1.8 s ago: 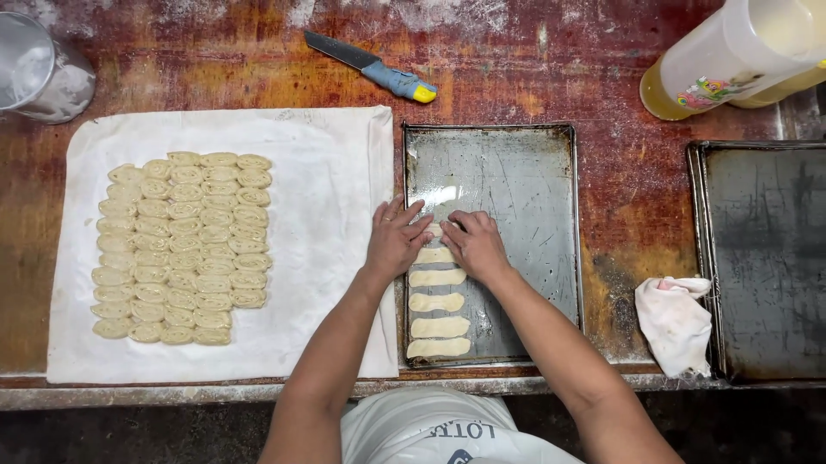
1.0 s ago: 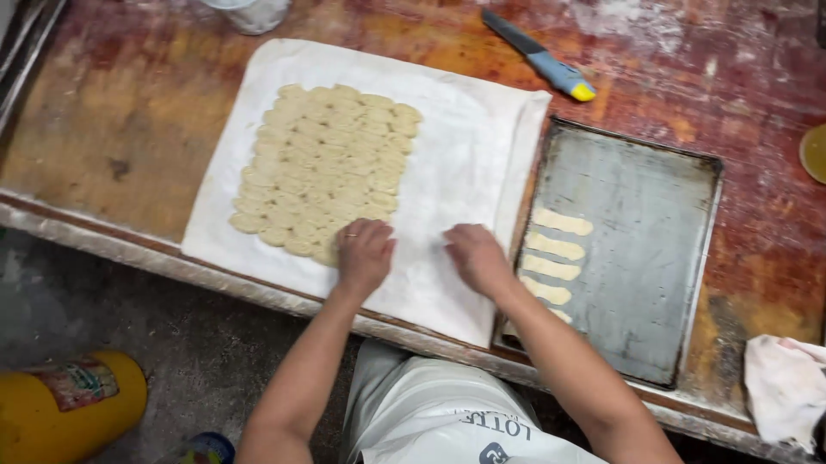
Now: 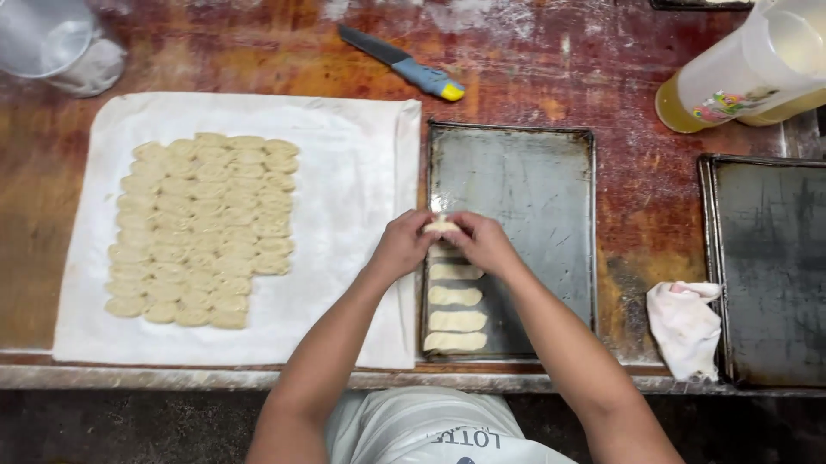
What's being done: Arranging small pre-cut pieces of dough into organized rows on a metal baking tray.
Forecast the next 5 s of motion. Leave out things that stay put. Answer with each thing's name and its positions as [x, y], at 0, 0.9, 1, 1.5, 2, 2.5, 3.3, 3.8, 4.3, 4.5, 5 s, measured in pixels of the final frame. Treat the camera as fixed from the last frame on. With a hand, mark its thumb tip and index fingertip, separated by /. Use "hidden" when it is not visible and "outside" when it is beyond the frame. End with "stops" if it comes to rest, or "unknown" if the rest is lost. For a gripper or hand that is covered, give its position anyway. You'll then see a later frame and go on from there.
oval dough piece: [443, 227] [456, 213] [456, 209] [449, 203] stops
oval dough piece: [270, 264] [270, 264] [270, 264] [302, 283] [334, 302] [447, 205] [454, 188] stops
oval dough piece: [274, 246] [274, 246] [274, 246] [274, 246] [274, 246] [274, 246] [274, 246] [274, 246] [286, 247] [335, 286] [444, 175]
left hand: [436, 235]/[434, 215] [475, 230]/[458, 200] [476, 231]/[456, 200] [278, 277]/[273, 265] [328, 308]/[326, 307] [442, 216]/[440, 194] [466, 197]/[457, 171] [422, 232]/[408, 194] [286, 260]/[284, 261] [330, 293]/[329, 291] [442, 183]/[439, 164]
right hand: [447, 235]/[445, 221] [465, 240]/[464, 200] [464, 242]/[464, 200] [319, 275]/[315, 263] [332, 307]/[335, 303] [451, 213]/[449, 199] [456, 206]/[460, 176] [436, 210]/[445, 177] [299, 260]/[300, 255] [345, 291]/[343, 286] [450, 184]/[448, 172]

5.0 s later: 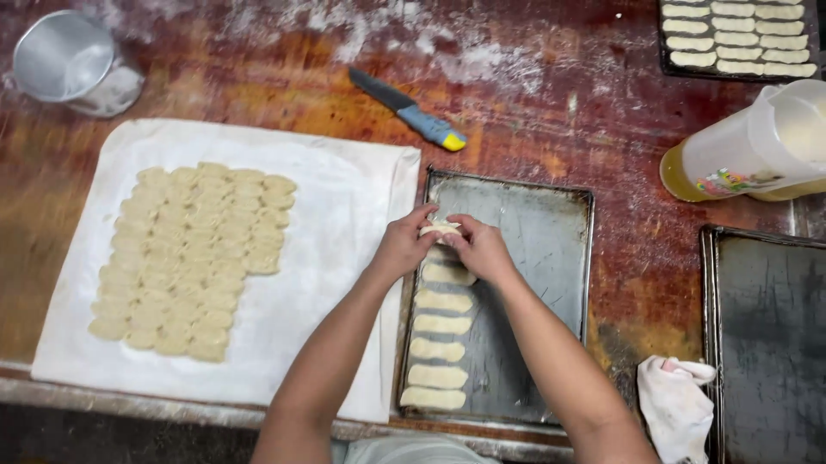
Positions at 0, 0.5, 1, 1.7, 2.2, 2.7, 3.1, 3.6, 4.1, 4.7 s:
oval dough piece: [441, 227] [453, 217] [453, 212] [446, 213] stops
oval dough piece: [262, 264] [262, 264] [262, 264] [257, 265] [311, 279] [451, 196] [448, 199] [452, 188] [446, 192] [446, 192]
oval dough piece: [265, 249] [265, 249] [265, 249] [265, 249] [265, 249] [265, 249] [265, 249] [265, 249] [265, 249] [270, 278]
left hand: [438, 236]/[436, 216] [449, 218]/[450, 210] [468, 238]/[453, 209] [252, 275]/[253, 264] [310, 284]/[309, 280] [447, 200]/[450, 189] [443, 197]/[443, 191] [462, 217]/[448, 190] [362, 262]/[353, 239] [262, 285]/[260, 283]
right hand: [445, 238]/[445, 225] [456, 222]/[457, 217] [455, 246]/[460, 211] [270, 279]/[267, 269] [312, 284]/[315, 280] [457, 196]/[455, 190] [454, 200]/[454, 195] [452, 224]/[458, 191] [401, 233]/[406, 211] [274, 282]/[276, 279]

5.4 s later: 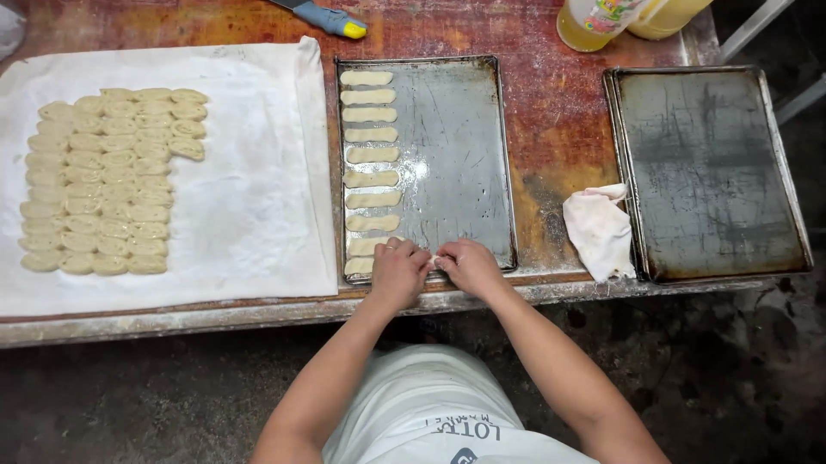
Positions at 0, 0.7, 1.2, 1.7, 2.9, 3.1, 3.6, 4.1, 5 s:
oval dough piece: [187, 148] [187, 148] [187, 148] [183, 145] [431, 240] [430, 244] [428, 244] hidden hidden
oval dough piece: [188, 129] [188, 129] [188, 129] [188, 129] [188, 129] [188, 129] [188, 129] [188, 129] [270, 164]
left hand: [429, 265]/[426, 258] [444, 294]/[430, 260] [402, 270]/[382, 234] [183, 164]/[183, 153] [424, 249]/[423, 238] [424, 247]/[420, 245] [445, 275]/[424, 242] [241, 188]/[228, 176] [271, 171]/[267, 161]
right hand: [436, 260]/[437, 257] [440, 305]/[435, 259] [421, 300]/[429, 257] [208, 163]/[203, 150] [439, 250]/[438, 238] [437, 250]/[437, 245] [437, 287]/[435, 242] [298, 200]/[294, 186] [263, 165]/[266, 155]

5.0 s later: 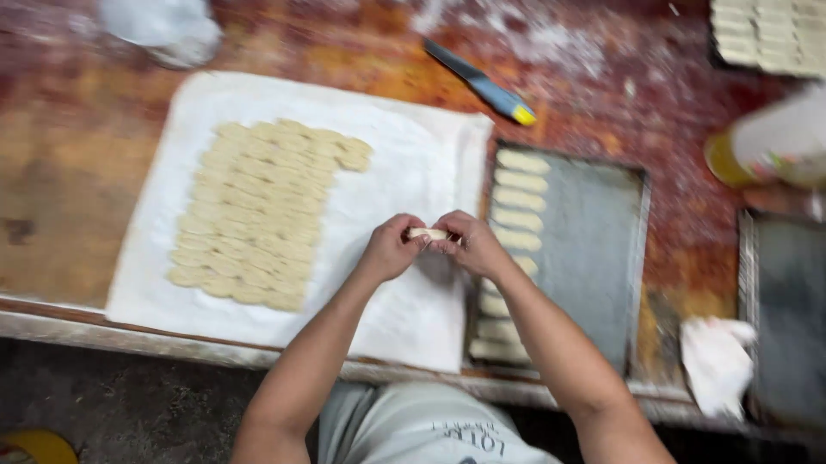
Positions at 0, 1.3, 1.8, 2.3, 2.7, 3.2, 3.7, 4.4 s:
oval dough piece: [429, 235] [559, 327] hidden hidden hidden [553, 322] stops
oval dough piece: [352, 161] [352, 161] [352, 161] [357, 174] [369, 248] [534, 285] [548, 301] [559, 308]
oval dough piece: [356, 147] [356, 147] [356, 147] [353, 158] [364, 207] [371, 210] stops
left hand: [427, 241]/[425, 230] [594, 368]/[561, 324] [362, 204]/[356, 190] [354, 178]/[350, 178] [367, 254]/[362, 246] [532, 292]/[531, 275] [552, 308]/[551, 297] [591, 347]/[561, 305]
right hand: [431, 241]/[432, 229] [567, 370]/[565, 325] [411, 219]/[407, 204] [371, 186]/[368, 178] [379, 249]/[375, 242] [540, 295]/[540, 279] [562, 311]/[559, 303] [568, 348]/[568, 306]

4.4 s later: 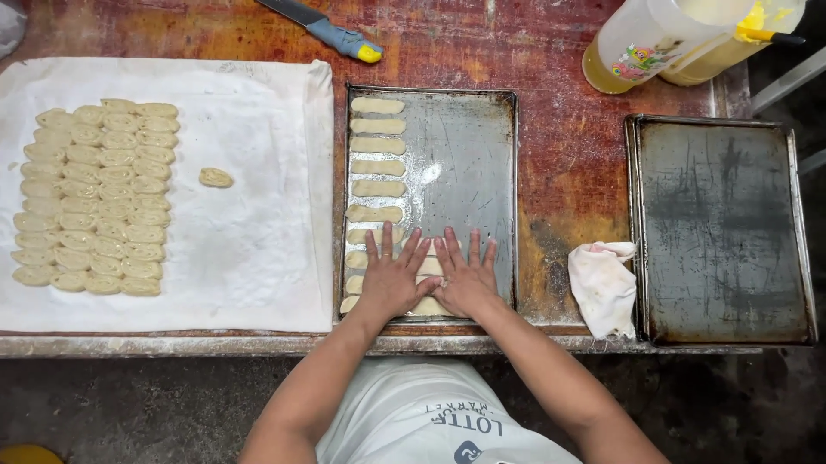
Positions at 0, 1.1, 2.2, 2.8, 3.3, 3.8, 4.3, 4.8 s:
oval dough piece: [216, 178] [281, 193] [426, 221] stops
oval dough piece: [141, 286] [141, 286] [141, 286] [141, 286] [141, 286] [150, 282] [375, 221] [427, 205]
left hand: [445, 279]/[426, 243] [277, 196]/[278, 193] [438, 243]/[429, 214] [426, 252]/[412, 214] [146, 293]/[138, 287] [146, 293]/[144, 292] [368, 230]/[368, 209] [424, 207]/[423, 200]
right hand: [435, 284]/[438, 243] [286, 197]/[288, 191] [425, 254]/[429, 217] [429, 246]/[437, 205] [203, 286]/[204, 278] [158, 292]/[159, 287] [371, 228]/[375, 212] [435, 210]/[434, 203]

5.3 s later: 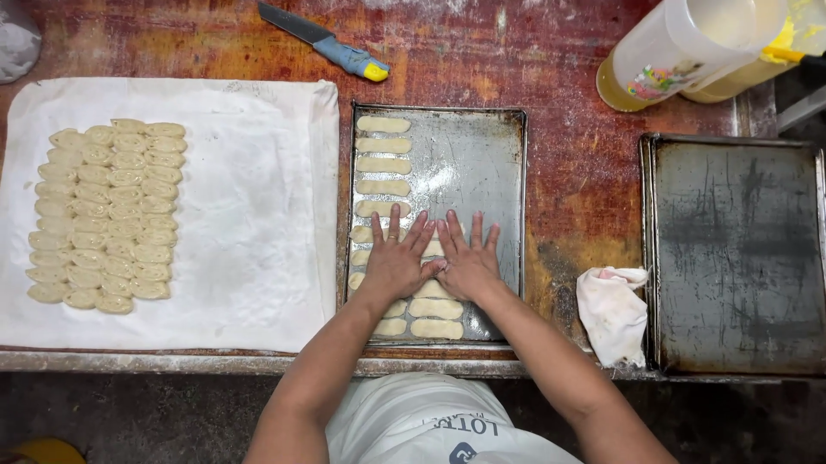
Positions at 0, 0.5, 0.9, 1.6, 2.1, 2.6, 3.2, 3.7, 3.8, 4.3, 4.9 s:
oval dough piece: [150, 290] [150, 290] [159, 288] [396, 228] [437, 214] stops
oval dough piece: [152, 272] [152, 272] [152, 272] [152, 272] [152, 272] [152, 272] [152, 272] [149, 275] [147, 282] [351, 218] [436, 194]
left hand: [449, 264]/[431, 231] [285, 280]/[263, 248] [156, 295]/[153, 292] [382, 236]/[384, 214] [431, 219]/[432, 208] [458, 244]/[439, 210] [222, 272]/[206, 254] [150, 291]/[152, 290] [153, 298]/[153, 296] [349, 229]/[350, 209] [431, 196]/[428, 190]
right hand: [442, 275]/[441, 229] [325, 257]/[328, 232] [171, 299]/[170, 290] [398, 234]/[401, 215] [449, 218]/[448, 213] [443, 248]/[447, 208] [294, 257]/[298, 228] [173, 290]/[173, 284] [171, 295]/[169, 289] [359, 225]/[359, 207] [446, 198]/[445, 192]

